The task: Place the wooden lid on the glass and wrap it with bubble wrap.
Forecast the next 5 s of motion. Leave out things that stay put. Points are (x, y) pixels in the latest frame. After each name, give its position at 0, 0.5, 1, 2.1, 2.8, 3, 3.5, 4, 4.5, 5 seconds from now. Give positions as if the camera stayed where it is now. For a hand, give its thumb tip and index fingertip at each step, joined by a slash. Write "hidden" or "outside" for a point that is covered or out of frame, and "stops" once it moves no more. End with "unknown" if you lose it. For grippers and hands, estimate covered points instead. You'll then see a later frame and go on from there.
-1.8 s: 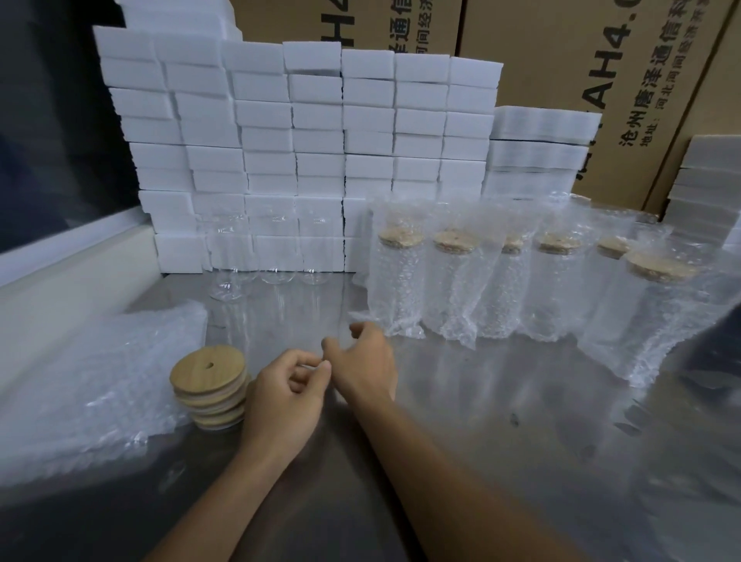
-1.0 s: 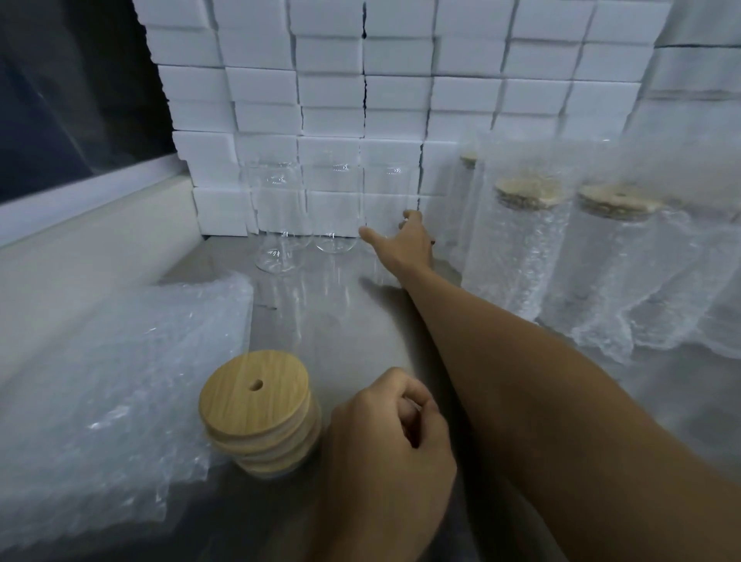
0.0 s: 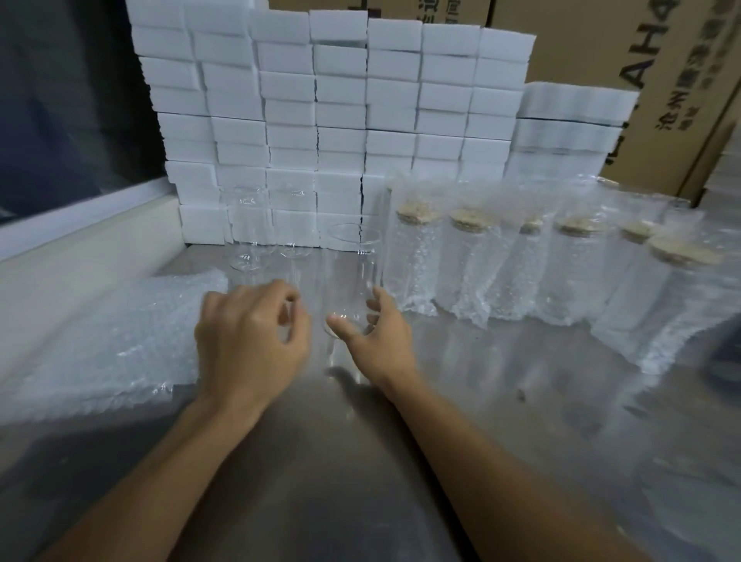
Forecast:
clear glass cup: (351, 280) (356, 278) (356, 278) (335, 312) (352, 324) (366, 327) (349, 349) (346, 347) (346, 311) (365, 308)
round wooden lid: (244, 321) (259, 314) (377, 316) (392, 319) (400, 312) (418, 299) (382, 277) (380, 275) (366, 263) (371, 250)
left hand: (294, 300)/(292, 300) (280, 313)/(246, 293) (365, 356)/(327, 279) (372, 346)/(311, 274) (377, 358)/(346, 270) (380, 365)/(361, 277) (381, 372)/(364, 281) (387, 366)/(364, 281) (363, 350)/(324, 274) (242, 288)/(244, 254)
right hand: (328, 316)/(370, 284) (371, 304)/(374, 325) (385, 298)/(371, 319) (392, 298)/(372, 305) (412, 281)/(380, 288) (418, 266)/(401, 264) (383, 275)/(372, 262) (376, 271)/(365, 266) (318, 314)/(374, 252) (336, 330)/(379, 285)

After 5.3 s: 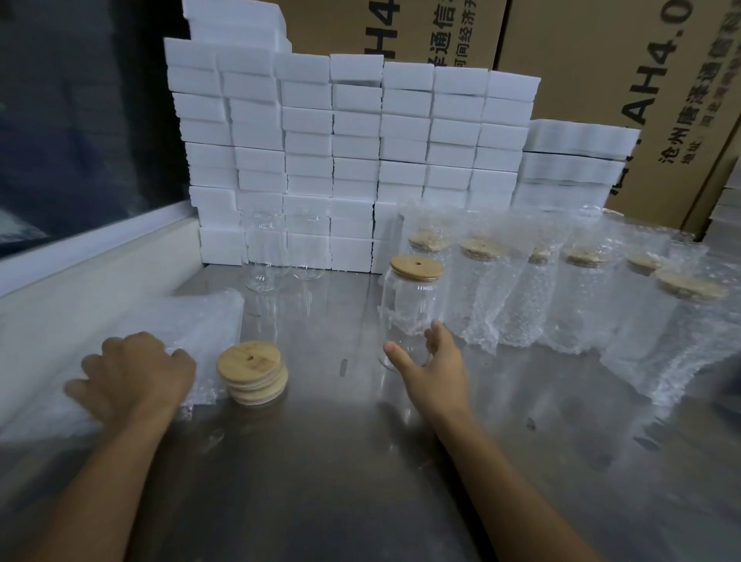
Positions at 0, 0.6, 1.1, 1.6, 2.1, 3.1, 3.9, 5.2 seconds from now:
clear glass cup: (411, 319) (423, 307) (423, 307) (423, 307) (423, 307) (423, 307) (423, 307) (401, 301)
round wooden lid: (417, 268) (425, 265) (425, 265) (425, 265) (425, 265) (425, 265) (425, 265) (457, 261)
bubble wrap bag: (162, 336) (292, 264) (321, 288) (329, 290) (331, 300) (343, 280) (329, 352) (312, 303)
left hand: (171, 355)/(154, 360) (271, 293)/(270, 299) (280, 330)/(305, 320) (257, 324)/(275, 310) (365, 327)/(353, 328) (279, 304)/(284, 309) (300, 366)/(327, 329) (339, 366)/(341, 288)
right hand: (385, 344)/(433, 318) (357, 320)/(353, 322) (398, 317)/(395, 314) (368, 322)/(374, 320) (353, 334)/(343, 334) (368, 318)/(361, 316) (415, 320)/(440, 315) (359, 325)/(390, 293)

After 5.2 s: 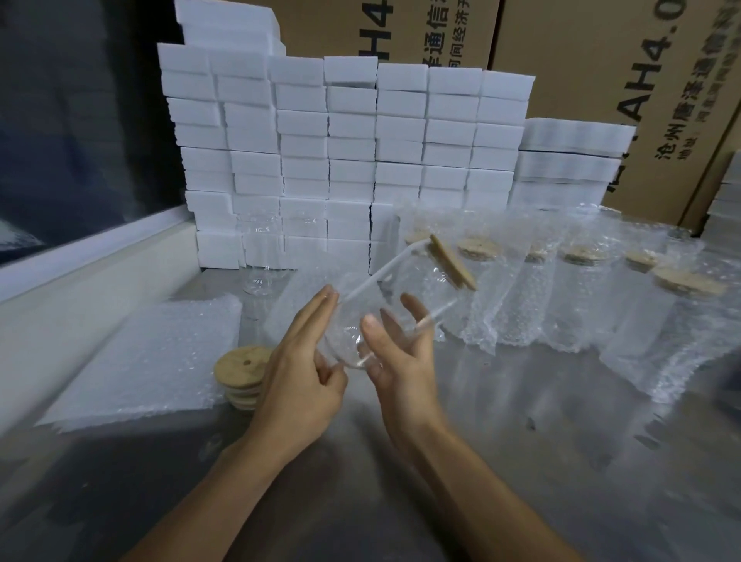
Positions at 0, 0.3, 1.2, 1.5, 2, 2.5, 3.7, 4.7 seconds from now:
clear glass cup: (396, 304) (346, 329) (354, 331) (348, 336) (377, 349) (345, 376) (329, 338) (525, 327)
round wooden lid: (453, 262) (389, 321) (380, 351) (360, 359) (388, 358) (323, 303) (332, 274) (532, 273)
bubble wrap bag: (307, 307) (329, 297) (325, 312) (324, 313) (382, 337) (345, 359) (332, 321) (528, 310)
left hand: (337, 370)/(337, 291) (324, 366)/(321, 291) (338, 383)/(380, 304) (331, 371)/(372, 304) (408, 415)/(370, 295) (362, 339)/(341, 304) (348, 343)/(316, 290) (364, 368)/(347, 319)
right hand: (355, 328)/(387, 295) (317, 368)/(338, 324) (345, 361)/(369, 334) (369, 332)/(384, 359) (440, 307)/(421, 331) (366, 306)/(357, 312) (304, 390)/(324, 328) (488, 341)/(546, 325)

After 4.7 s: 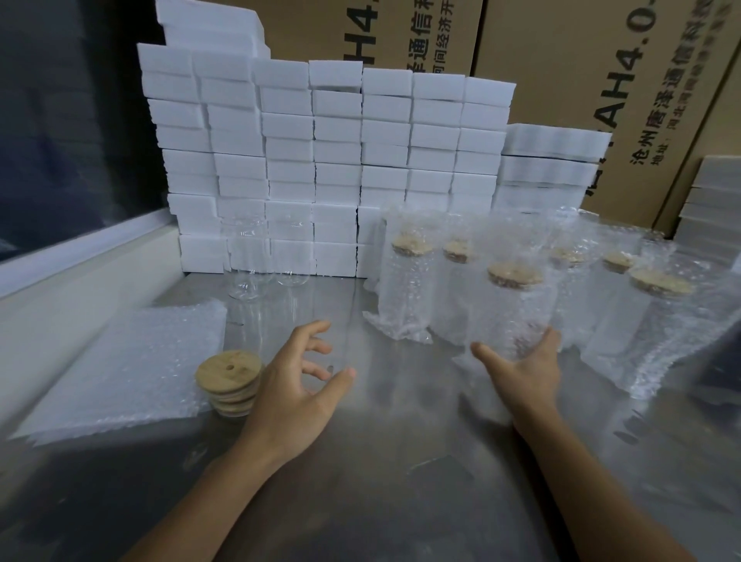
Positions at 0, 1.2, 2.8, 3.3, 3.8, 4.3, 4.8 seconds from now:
clear glass cup: (509, 328) (556, 326) stops
round wooden lid: (515, 275) (577, 274) stops
bubble wrap bag: (512, 311) (557, 311) stops
clear glass cup: (292, 250) (292, 250) (288, 251) (288, 256) (309, 292) (332, 317) (332, 304)
round wooden lid: (228, 371) (228, 371) (228, 371) (228, 371) (228, 371) (248, 361) (328, 362)
left hand: (352, 371)/(334, 323) (353, 388)/(348, 347) unknown
right hand: (474, 342)/(529, 325) (537, 345)/(607, 352) (277, 266)/(312, 254) (280, 274)/(316, 260) (290, 323)/(328, 295) (316, 357)/(353, 321) (317, 357)/(325, 370)

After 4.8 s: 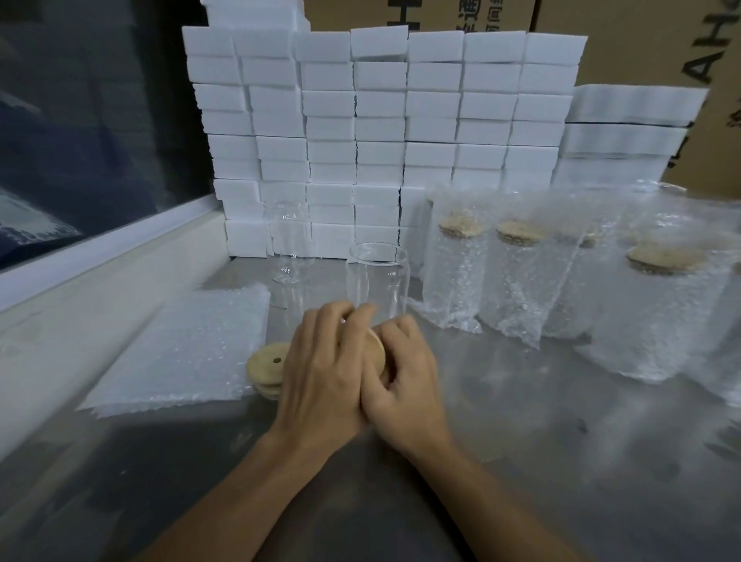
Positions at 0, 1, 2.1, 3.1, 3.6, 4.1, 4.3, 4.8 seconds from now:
clear glass cup: (377, 290) (385, 332) (383, 345) (367, 370) (371, 345) (381, 332) (384, 337) (416, 321)
round wooden lid: (373, 351) (451, 326) (428, 316) (412, 294) (424, 298) (413, 280) (411, 277) (432, 262)
bubble wrap bag: (185, 348) (185, 348) (185, 348) (185, 348) (185, 348) (185, 348) (185, 348) (195, 326)
left hand: (381, 349)/(367, 303) (405, 372)/(361, 283) (392, 392)/(375, 298) (401, 404)/(394, 320) (412, 390)/(375, 301) (382, 388)/(367, 287) (303, 318)/(305, 283) (204, 344)/(198, 355)
right hand: (361, 346)/(369, 360) (441, 307)/(417, 318) (417, 282)/(404, 276) (399, 291)/(399, 282) (390, 297)/(406, 278) (338, 347)/(388, 292) (352, 345)/(407, 286) (387, 324)/(450, 287)

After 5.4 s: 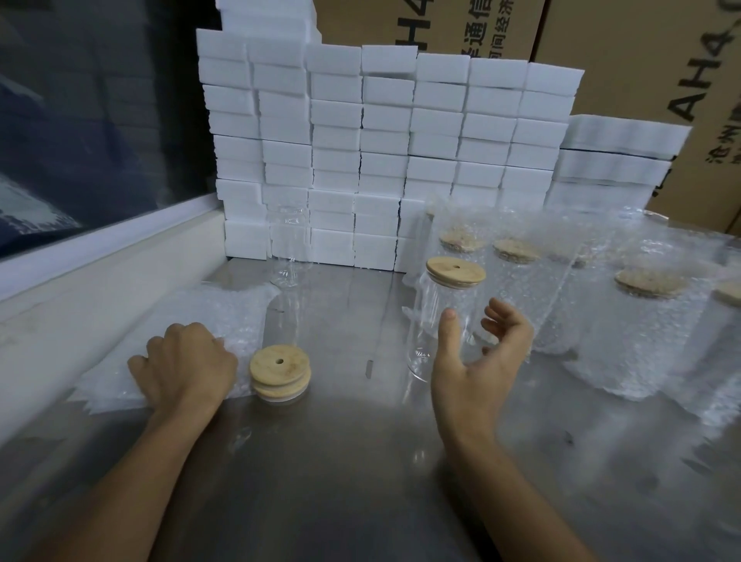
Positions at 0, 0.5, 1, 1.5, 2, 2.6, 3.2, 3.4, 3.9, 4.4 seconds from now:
clear glass cup: (443, 327) (443, 327) (443, 327) (443, 327) (443, 327) (443, 327) (443, 327) (449, 324) (408, 335) (416, 326)
round wooden lid: (455, 271) (455, 271) (455, 271) (455, 271) (455, 271) (455, 271) (455, 271) (458, 271) (412, 270) (454, 261)
bubble wrap bag: (203, 324) (331, 296) (363, 290) (350, 311) (354, 329) (361, 335) (341, 337) (347, 343) (349, 335) (326, 313)
left hand: (209, 336)/(201, 352) (327, 305)/(330, 315) (306, 335)/(330, 329) (363, 344)/(360, 334) (345, 345)/(355, 349) (347, 331)/(350, 342) (314, 306)/(329, 328) (329, 300)/(329, 337) (338, 309)/(351, 322) (301, 316)/(300, 296)
right hand: (451, 310)/(490, 298) (360, 338)/(346, 335) (405, 319)/(413, 315) (369, 348)/(364, 354) (358, 355)/(376, 371) (370, 343)/(391, 378) (415, 332)/(486, 299) (407, 338)/(462, 304) (367, 351)/(416, 314) (389, 326)/(412, 308)

